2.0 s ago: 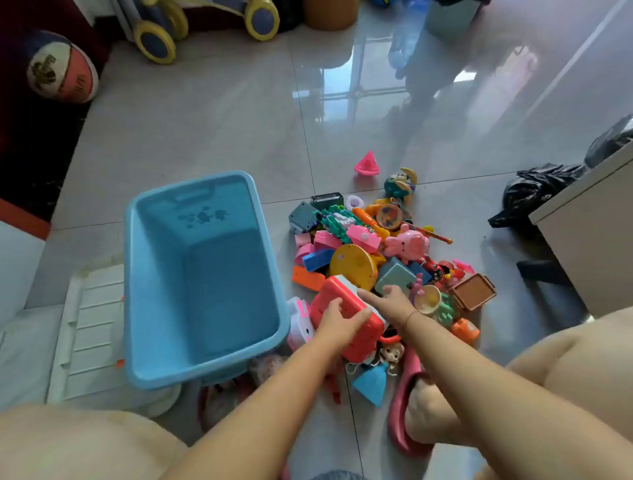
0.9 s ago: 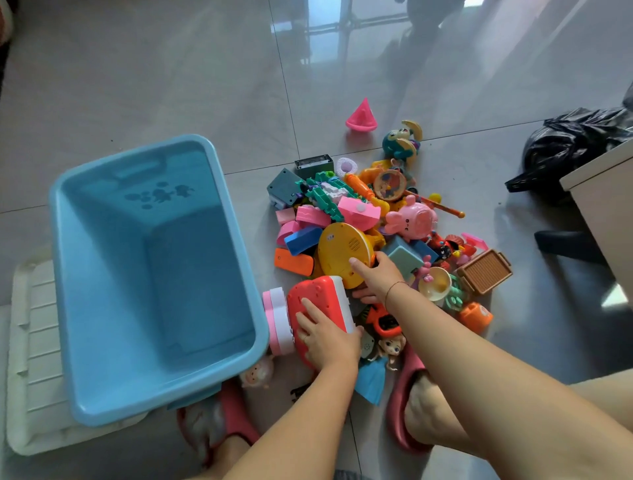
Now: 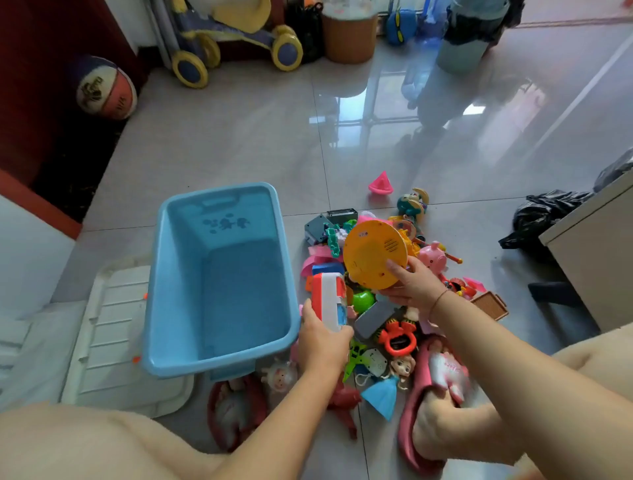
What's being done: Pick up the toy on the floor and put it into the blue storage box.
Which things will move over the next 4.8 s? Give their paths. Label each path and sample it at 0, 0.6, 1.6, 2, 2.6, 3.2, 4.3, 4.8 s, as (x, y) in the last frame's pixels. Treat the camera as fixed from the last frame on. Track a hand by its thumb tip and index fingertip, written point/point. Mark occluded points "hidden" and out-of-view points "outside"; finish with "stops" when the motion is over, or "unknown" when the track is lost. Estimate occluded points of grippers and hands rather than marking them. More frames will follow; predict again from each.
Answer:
red and white toy piano: (328, 299) (252, 249) (233, 299) (244, 309) stops
yellow giraffe toy with round base: (376, 254) (353, 142) (235, 223) (237, 247) (233, 267) stops
flat orange toy block: (318, 283) (318, 283) (318, 283) (318, 283) (318, 283) (318, 283) (260, 248) (242, 313)
teal and purple toy robot: (336, 238) (336, 238) (336, 238) (336, 238) (336, 238) (344, 243) (339, 215) (263, 311)
left hand: (350, 326)/(316, 300) (237, 243)/(241, 233) (223, 298)/(230, 298) (232, 313)/(237, 311) (219, 281)/(223, 282) (340, 263)/(320, 267) (278, 243)/(249, 238) (352, 276)/(338, 260)
right hand: (384, 259)/(387, 259) (369, 152)/(369, 141) (244, 234)/(249, 216) (249, 260)/(246, 236) (226, 244)/(233, 217) (335, 243)/(354, 230) (338, 213)/(336, 206) (382, 281)/(393, 271)

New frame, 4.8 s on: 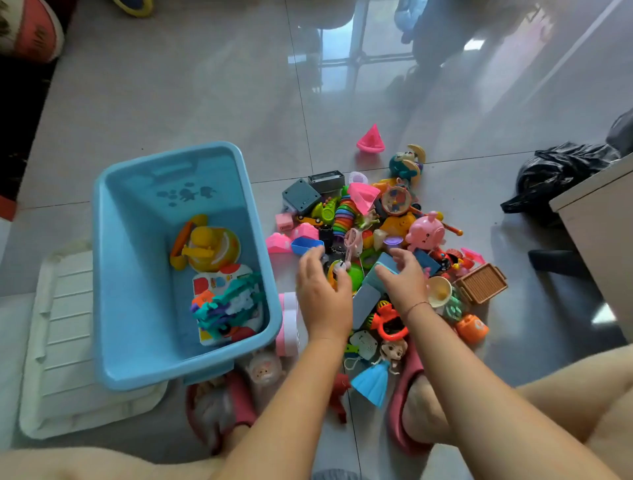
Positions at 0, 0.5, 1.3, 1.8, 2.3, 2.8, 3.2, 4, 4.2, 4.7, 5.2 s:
gray rectangular toy box: (363, 305) (361, 305) (358, 307) (345, 279) (181, 284) stops
teal toy box: (382, 271) (380, 279) (379, 284) (378, 243) (242, 252) (236, 250) stops
lime green plastic toy frame: (341, 347) (341, 347) (341, 347) (341, 347) (341, 347) (341, 347) (341, 347) (347, 348) (347, 340) (268, 253) (188, 302)
red ring rattle: (388, 322) (388, 322) (388, 322) (388, 322) (388, 322) (394, 327) (399, 331) (382, 333) (375, 327) (318, 244) (215, 286)
left hand: (339, 265)/(322, 246) (371, 315)/(345, 302) (384, 312)/(354, 308) (356, 284)/(348, 280) (193, 278)/(189, 291) (319, 295)/(314, 294) (337, 354)/(314, 354) (352, 351)/(341, 336) (350, 333)/(340, 326) (265, 249)/(254, 253) (254, 297)/(242, 292)
right hand: (374, 265)/(386, 251) (380, 277)/(392, 256) (373, 285)/(386, 273) (381, 243)/(379, 239) (236, 270)/(237, 261) (366, 296)/(379, 292) (387, 326)/(417, 316) (371, 311)/(394, 313) (375, 304)/(387, 313) (332, 225)/(333, 231) (309, 263)/(321, 260)

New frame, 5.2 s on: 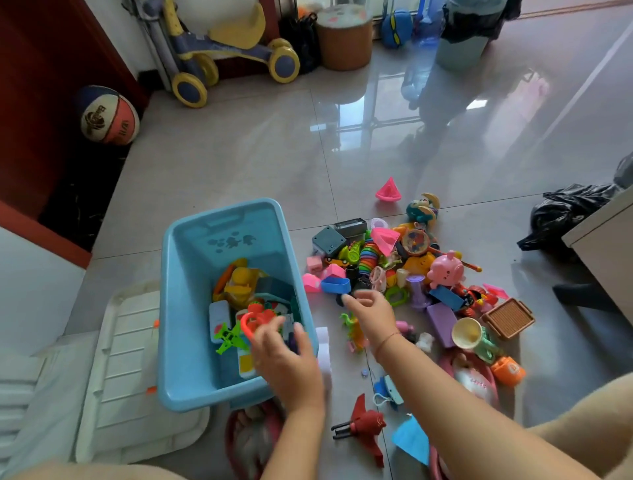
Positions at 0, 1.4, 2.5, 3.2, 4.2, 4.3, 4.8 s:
pink and white bunny case: (323, 351) (338, 339) (240, 282) (261, 247) (255, 252) stops
black toy vehicle with pink piece: hidden (393, 357) (269, 333) (266, 333) (258, 298) stops
orange and green toy dinosaur: (354, 332) (354, 332) (354, 332) (354, 332) (354, 332) (354, 332) (365, 323)
left hand: (297, 323)/(286, 320) (346, 348)/(339, 349) (238, 290)/(230, 290) (251, 235)/(245, 219) (323, 253)/(322, 253) (355, 269)/(353, 268) (379, 324)/(344, 306)
right hand: (341, 295)/(351, 294) (390, 365)/(393, 324) (248, 353)/(269, 294) (243, 331)/(272, 286) (375, 317)/(386, 289) (406, 318)/(425, 294) (432, 326)/(458, 317)

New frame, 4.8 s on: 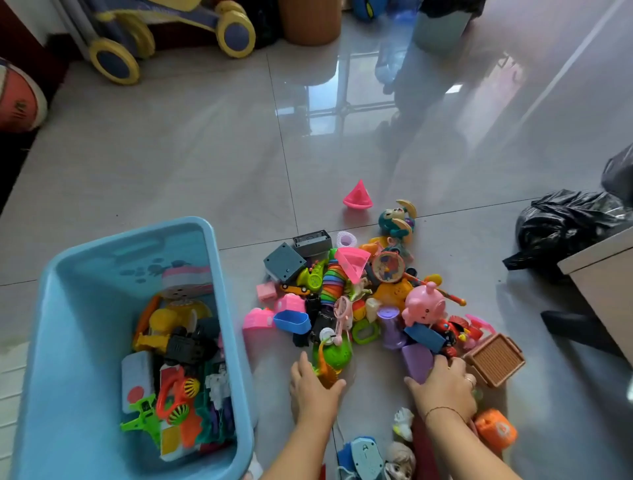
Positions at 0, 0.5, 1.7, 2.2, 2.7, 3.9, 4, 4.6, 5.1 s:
orange and green toy dinosaur: (325, 368) (321, 366) (137, 420) stops
purple toy box: (418, 361) (409, 359) (147, 399) (154, 386) (205, 359) (206, 295) stops
cream and green toy trumpet: hidden hidden (155, 457) (142, 448) stops
pale pink toy hand mirror: (342, 314) (342, 314) (342, 314) (342, 314) (342, 314) (340, 314) (342, 315) (335, 314) (120, 346)
pink pig toy: (424, 305) (424, 305) (424, 305) (424, 305) (424, 305) (422, 313) (422, 314) (415, 306) (227, 297)
left hand: (341, 375)/(300, 348) (339, 372)/(316, 354) outside outside/(12, 453) (35, 450)/(38, 438) (347, 328)/(322, 306) (350, 326)/(326, 306) (332, 319)/(335, 318) (122, 364)/(130, 354)
right hand: (405, 374)/(436, 361) (404, 375)/(428, 362) (100, 450)/(134, 418) (108, 439)/(127, 412) (162, 394)/(197, 375) (392, 327)/(421, 290) (393, 327)/(419, 294) (395, 308)/(413, 285) (152, 334)/(200, 284)

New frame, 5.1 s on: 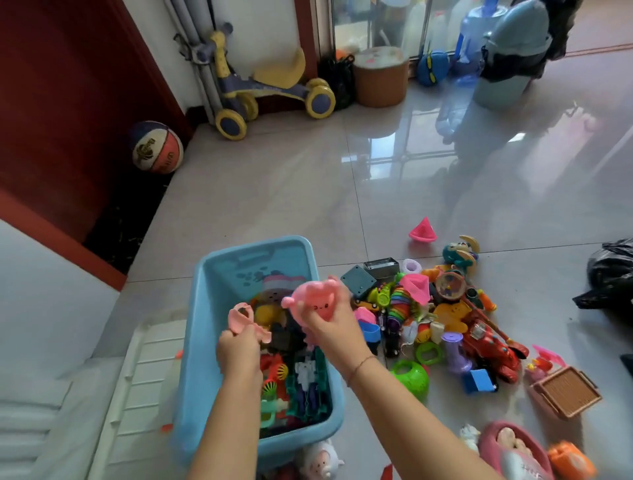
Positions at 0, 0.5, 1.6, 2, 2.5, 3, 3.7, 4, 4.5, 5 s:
pink pig toy: (315, 300) (268, 294) stops
pink wedge-shaped toy: (416, 287) (416, 287) (416, 295) (392, 293) (224, 295) (242, 309) stops
rattle drum with handle: (450, 285) (450, 285) (445, 307) (451, 299) (297, 285) (298, 309) stops
blue oblong toy tray: (370, 332) (370, 332) (370, 332) (370, 332) (370, 332) (370, 332) (369, 338) (369, 340) (364, 311) (204, 317)
flat white toy with string: hidden hidden hidden (409, 333) (409, 333) (409, 333) (409, 333) (405, 338) (426, 313) (281, 281)
left hand: (252, 331)/(256, 326) (280, 325)/(261, 304) (426, 297)/(410, 264) (416, 296)/(382, 260) (252, 296)/(199, 291) (284, 285)/(255, 271) (389, 328)/(349, 301) (376, 336)/(347, 314) (379, 306)/(365, 298) (215, 312)/(189, 311)
right hand: (293, 301)/(318, 274) (366, 322)/(375, 291) (455, 319)/(470, 300) (461, 317)/(462, 312) (297, 333)/(287, 311) (364, 324)/(353, 309) (398, 380)/(408, 328) (412, 367)/(408, 335) (440, 316)/(437, 322) (288, 293)/(283, 295)

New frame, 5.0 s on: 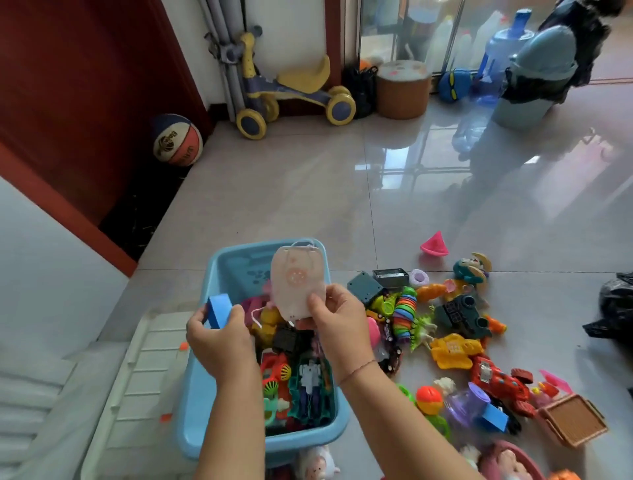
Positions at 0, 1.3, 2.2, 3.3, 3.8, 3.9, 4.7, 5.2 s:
blue oblong toy tray: (219, 310) (250, 356) stops
flat white toy with string: (298, 282) (256, 336) stops
round green rattle with handle: hidden (403, 418) (403, 376) (229, 385) stops
orange ball rattle with green ring: (431, 408) (418, 404) (450, 396) (285, 378) stops
small pink toy chair: (402, 439) (402, 439) (402, 439) (402, 439) (402, 439) (404, 447) (387, 423) (347, 329)
purple spool-shaped toy: (467, 404) (467, 404) (467, 404) (467, 404) (440, 388) (438, 389) (439, 399) (412, 344)
left hand: (234, 306)/(208, 303) (410, 414)/(393, 360) (416, 385)/(401, 373) (415, 440)/(364, 388) unknown
right hand: (307, 294)/(303, 295) (419, 410)/(420, 378) (447, 384)/(471, 373) (458, 434)/(476, 396) (432, 397)/(441, 372) (431, 395)/(442, 371) (429, 403)/(439, 383) (399, 344)/(419, 325)

